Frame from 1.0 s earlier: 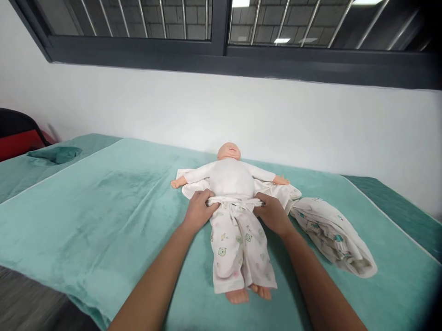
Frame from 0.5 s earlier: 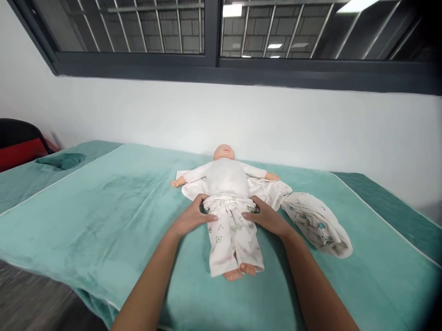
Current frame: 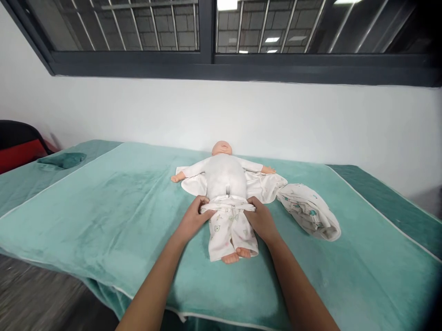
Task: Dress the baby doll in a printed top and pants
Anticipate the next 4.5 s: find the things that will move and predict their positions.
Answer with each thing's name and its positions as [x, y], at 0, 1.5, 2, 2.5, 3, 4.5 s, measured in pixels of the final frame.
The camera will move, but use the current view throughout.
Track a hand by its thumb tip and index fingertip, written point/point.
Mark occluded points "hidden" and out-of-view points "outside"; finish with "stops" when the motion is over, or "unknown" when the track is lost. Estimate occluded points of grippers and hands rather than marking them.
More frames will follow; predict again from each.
baby doll with white cloth body: [225, 178] [225, 178] [225, 178] [225, 178] [225, 178] [163, 169]
white baby pants with green and pink print: [230, 227] [223, 278] [222, 273] [218, 224] [181, 219] [180, 224]
left hand: [213, 212]/[210, 207] outside/[220, 300] [197, 265]/[211, 229] [186, 164]/[187, 155] [184, 201]/[180, 194] [151, 169]/[153, 175]
right hand: [245, 211]/[248, 211] outside/[270, 292] unknown

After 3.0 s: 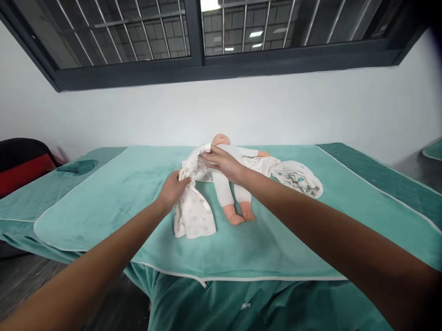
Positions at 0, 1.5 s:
baby doll with white cloth body: [228, 173] [169, 161]
left hand: [195, 178]/[190, 176] [161, 163]/[163, 169]
right hand: [204, 155]/[201, 155] [179, 144]/[180, 140]

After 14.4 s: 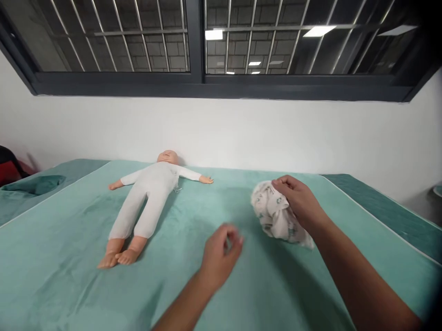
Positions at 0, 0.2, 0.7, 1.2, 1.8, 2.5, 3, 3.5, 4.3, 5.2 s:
white baby top with teal print: [275, 211] [247, 206] [261, 201] [263, 206] [235, 199] [233, 193] [259, 205] [264, 209] [247, 206] [225, 233]
white baby pants with teal print: [283, 219] [253, 211] [252, 187] [254, 194] [255, 224] [302, 226] [332, 227] [359, 264] [367, 252] [367, 252]
left hand: [241, 243]/[240, 238] [241, 202]/[233, 187] [219, 191]/[213, 184] [235, 205]/[235, 197] [218, 192]/[217, 193] [214, 186]/[219, 187] [228, 192]/[228, 185] [226, 203]/[226, 195] [198, 185]/[207, 184] [233, 212]/[230, 213]
right hand: [274, 182]/[279, 190] [253, 180]/[254, 187] [281, 178]/[272, 180] [284, 179]/[275, 178] [245, 201]/[241, 185] unknown

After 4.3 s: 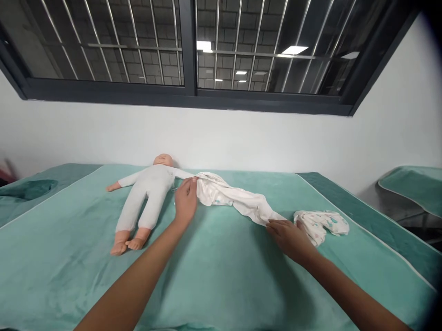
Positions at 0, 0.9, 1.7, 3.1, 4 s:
white baby top with teal print: [235, 198] [217, 219] [213, 218] [221, 210] [221, 211]
left hand: [195, 181]/[202, 181] [223, 201]/[221, 202] [180, 185]/[179, 185] [208, 191]/[203, 187] [213, 205]/[206, 197]
right hand: [269, 227]/[266, 229] [222, 201]/[233, 204] [252, 185]/[256, 189] [227, 192]/[231, 183] [217, 202]/[223, 193]

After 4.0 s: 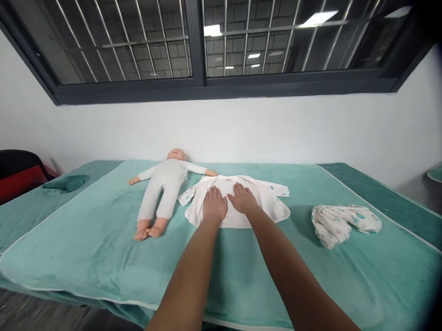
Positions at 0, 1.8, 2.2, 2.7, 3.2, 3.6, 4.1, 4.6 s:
baby doll with white cloth body: [168, 177] [168, 177] [168, 177] [195, 177] [239, 196] [241, 195] [246, 192] [248, 190]
white baby top with teal print: [233, 200] [233, 200] [233, 200] [233, 200] [233, 200] [233, 200] [219, 210] [215, 210]
left hand: [225, 197]/[218, 188] [159, 183]/[157, 188] [161, 176]/[167, 183] [187, 174]/[193, 176] [231, 194]/[232, 192] [223, 196]/[223, 195] [209, 191]/[207, 184] [195, 186]/[196, 186]
right hand: [229, 193]/[235, 184] [261, 171]/[262, 165] [181, 159]/[188, 160] [196, 153]/[202, 154] unknown

